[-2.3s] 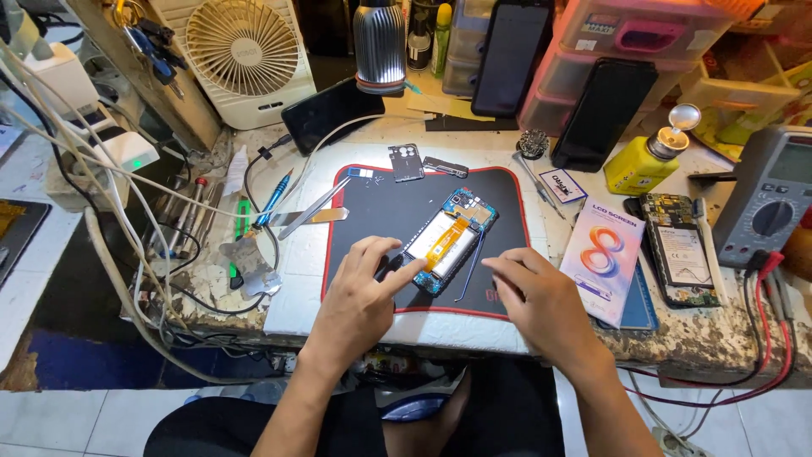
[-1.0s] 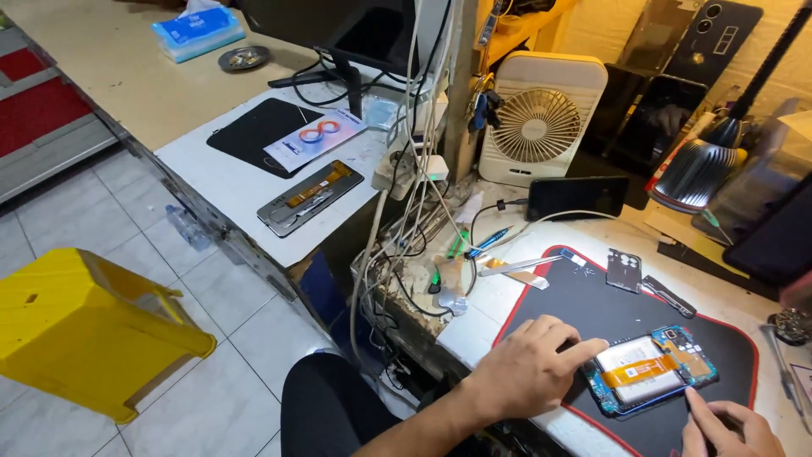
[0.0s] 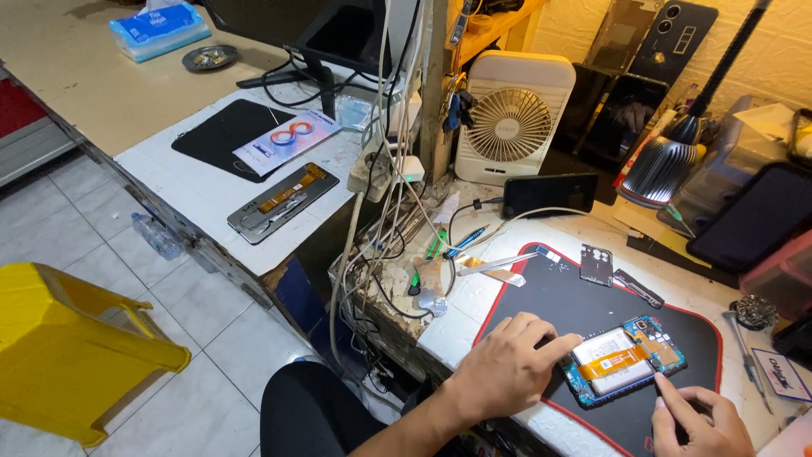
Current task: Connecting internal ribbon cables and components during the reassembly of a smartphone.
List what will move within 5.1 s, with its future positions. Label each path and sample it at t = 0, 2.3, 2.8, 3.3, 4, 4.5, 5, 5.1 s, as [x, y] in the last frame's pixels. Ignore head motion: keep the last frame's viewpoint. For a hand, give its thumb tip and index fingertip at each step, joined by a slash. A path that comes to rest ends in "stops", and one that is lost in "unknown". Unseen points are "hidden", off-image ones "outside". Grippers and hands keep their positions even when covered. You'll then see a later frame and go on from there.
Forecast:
opened smartphone with orange ribbon cable: [620, 361] [611, 353] stops

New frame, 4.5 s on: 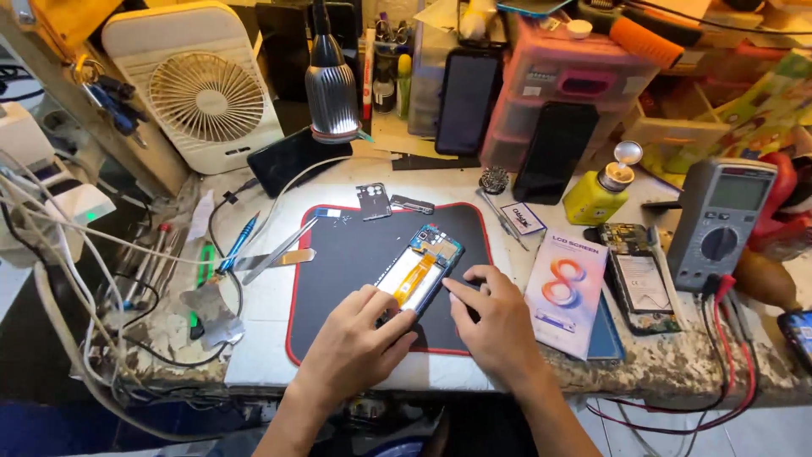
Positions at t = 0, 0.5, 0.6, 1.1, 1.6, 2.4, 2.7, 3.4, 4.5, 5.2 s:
left hand: [415, 327]/[406, 322] [413, 331]/[422, 310] [412, 329]/[423, 310] [350, 290]/[354, 280] [368, 309]/[376, 304] [389, 331]/[398, 329] [389, 329]/[399, 330] [379, 328]/[392, 326] [389, 336]/[408, 330] [386, 334]/[407, 327]
right hand: [455, 299]/[444, 278] [456, 306]/[442, 277] [450, 313]/[437, 284] [435, 340]/[413, 315] [420, 330]/[405, 323] [422, 331]/[409, 324] [419, 331]/[407, 325] [420, 332]/[404, 324] [441, 331]/[423, 319] [443, 326]/[424, 308]

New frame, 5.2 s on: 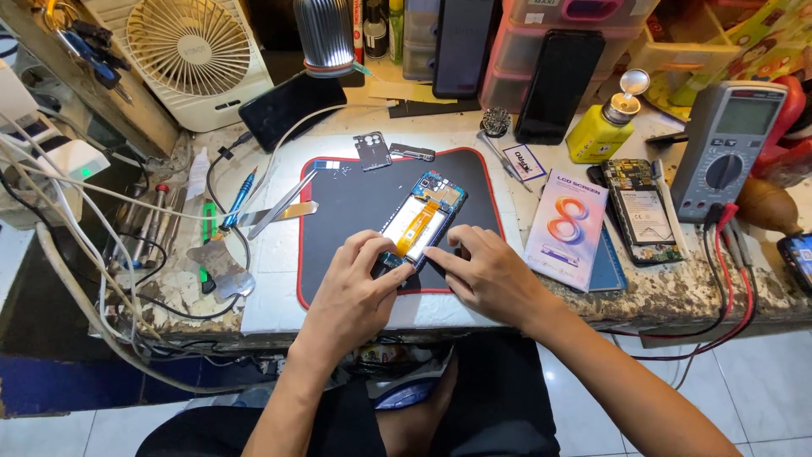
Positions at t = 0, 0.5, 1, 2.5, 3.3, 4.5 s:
left hand: [392, 277]/[413, 270] [390, 279]/[418, 263] [479, 327]/[465, 329] [488, 281]/[471, 292] [410, 277]/[402, 252] [403, 288]/[365, 235]
right hand: [447, 269]/[428, 253] [456, 243]/[445, 231] [459, 248]/[442, 228] [512, 222]/[489, 211] [472, 249]/[448, 223] [437, 285]/[408, 267]

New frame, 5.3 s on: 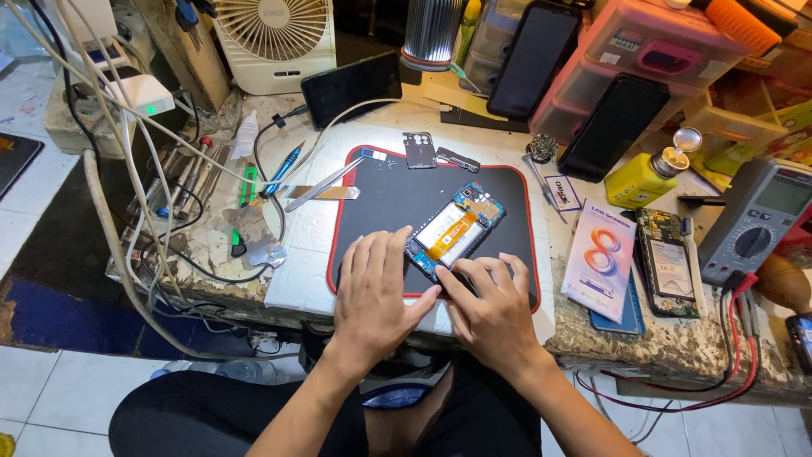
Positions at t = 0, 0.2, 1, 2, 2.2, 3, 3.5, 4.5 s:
opened smartphone with orange ribbon cable: [453, 232] [455, 231] [456, 230] [457, 228] [456, 228] [456, 227] [462, 230] [468, 226]
left hand: [436, 288]/[410, 231] [436, 290]/[414, 234] [429, 288]/[433, 275] [428, 285]/[435, 277] [425, 286]/[434, 277] [423, 287]/[434, 275] [428, 286]/[444, 265] [430, 275]/[449, 258]
right hand: [449, 294]/[438, 272] [452, 290]/[438, 269] [472, 285]/[445, 269] [463, 289]/[439, 270] [466, 288]/[442, 272] [452, 290]/[438, 270] [463, 278]/[454, 260] [454, 268]/[450, 255]

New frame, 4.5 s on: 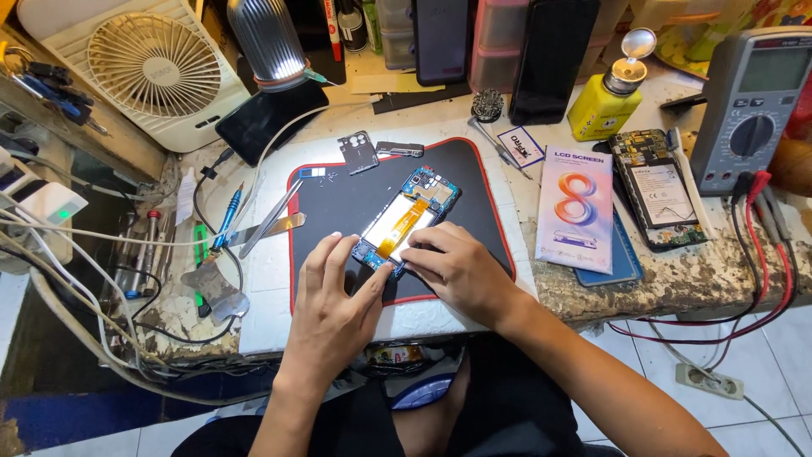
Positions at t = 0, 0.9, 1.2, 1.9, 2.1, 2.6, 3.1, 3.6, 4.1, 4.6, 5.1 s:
opened smartphone with orange ribbon cable: [407, 222] [402, 220] [402, 221] [406, 221] [405, 222] [402, 224] [400, 224] [401, 227] [411, 219] [421, 213] [401, 216]
left hand: [379, 285]/[391, 264] [375, 284]/[385, 272] [375, 289]/[383, 274] [374, 284]/[389, 272] [373, 282]/[389, 272] [371, 293]/[378, 280] [369, 295]/[379, 282] [368, 294]/[380, 281] [402, 228]/[378, 180] [433, 248]/[390, 193] [437, 232]/[374, 180]
right hand: [409, 267]/[401, 256] [407, 262]/[398, 258] [407, 262]/[398, 259] [409, 261]/[400, 259] [409, 263]/[400, 258] [410, 272]/[394, 265] [403, 279]/[387, 266] [405, 282]/[389, 267] [445, 260]/[440, 230] [464, 250]/[469, 222] [429, 232]/[406, 217]

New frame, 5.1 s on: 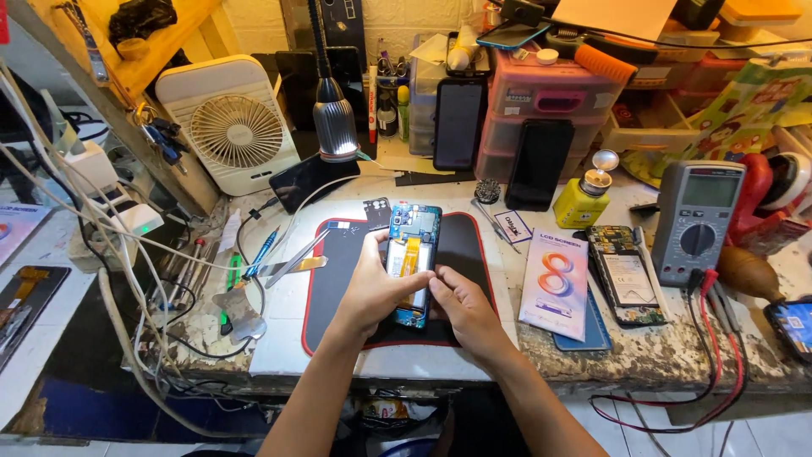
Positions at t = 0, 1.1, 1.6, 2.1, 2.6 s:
opened smartphone with orange ribbon cable: [411, 264] [398, 271] [397, 273] [396, 275] [390, 279]
left hand: [439, 278]/[393, 233] [386, 245]/[388, 239] [386, 247]/[386, 241] stops
right hand: [432, 280]/[414, 267] [416, 296]/[406, 287] [416, 298]/[414, 308] [416, 299]/[406, 296] [412, 303]/[398, 296]

